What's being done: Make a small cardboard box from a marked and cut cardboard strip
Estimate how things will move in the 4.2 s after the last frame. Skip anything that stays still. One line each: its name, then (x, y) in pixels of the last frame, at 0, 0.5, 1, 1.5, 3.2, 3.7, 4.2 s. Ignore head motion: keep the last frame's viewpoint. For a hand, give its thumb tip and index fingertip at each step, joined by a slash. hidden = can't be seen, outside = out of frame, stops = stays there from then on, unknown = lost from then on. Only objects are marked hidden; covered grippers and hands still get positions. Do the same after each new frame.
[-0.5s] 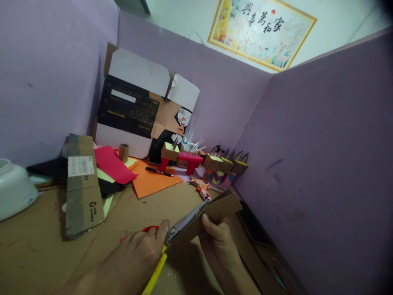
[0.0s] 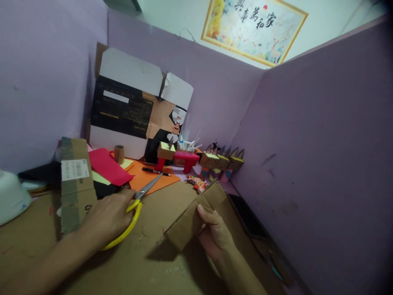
brown cardboard strip: (195, 216) (185, 231) (192, 242) (184, 231) (220, 197) (217, 198) (200, 209)
left hand: (134, 209)/(138, 199) (171, 224)/(165, 231) (182, 252)/(169, 267) (184, 234)/(174, 255) (136, 199)/(132, 189) outside (169, 230)/(171, 217)
right hand: (197, 208)/(197, 199) (184, 230)/(182, 208) (201, 209)/(198, 208) (200, 208)/(188, 202) (222, 195)/(225, 192) (219, 195)/(220, 190) (213, 198)/(214, 192)

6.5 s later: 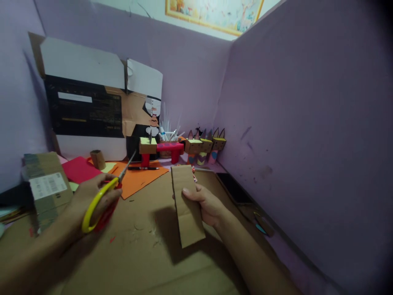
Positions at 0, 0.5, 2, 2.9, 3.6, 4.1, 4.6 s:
scissors with red and yellow handles: (122, 207) (123, 215) hidden (119, 206) (102, 205) (106, 230) (108, 229)
brown cardboard strip: (188, 206) (195, 203) (193, 207) (192, 230) (200, 214) (206, 201) (198, 217)
right hand: (183, 194)/(179, 188) (191, 188)/(185, 184) (188, 197)/(181, 187) (175, 195)/(161, 211) unknown

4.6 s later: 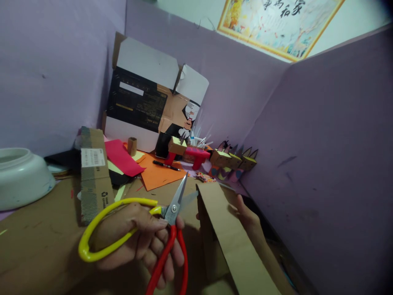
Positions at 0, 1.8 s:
brown cardboard strip: (232, 238) (194, 217)
right hand: (231, 202)/(207, 200) (200, 219)/(194, 202)

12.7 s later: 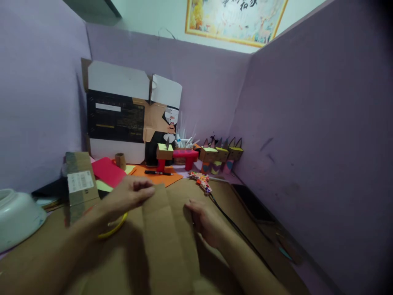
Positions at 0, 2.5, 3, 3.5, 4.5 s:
brown cardboard strip: (167, 242) (197, 217) (172, 212) (170, 217) (199, 205)
right hand: (184, 206)/(182, 207) (204, 196)/(199, 209) (189, 195)/(186, 219) (176, 211)/(185, 234) (212, 188)/(213, 182)

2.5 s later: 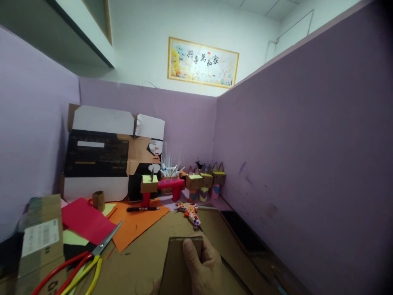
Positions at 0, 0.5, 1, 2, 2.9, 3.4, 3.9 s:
brown cardboard strip: (179, 266) (153, 263) (151, 271) (183, 248) (220, 257) outside outside
right hand: (184, 238)/(182, 254) (172, 237)/(170, 270) (158, 261)/(169, 293) (194, 226)/(196, 217) (219, 212)/(202, 205) (172, 271)/outside (173, 259)/(148, 279)

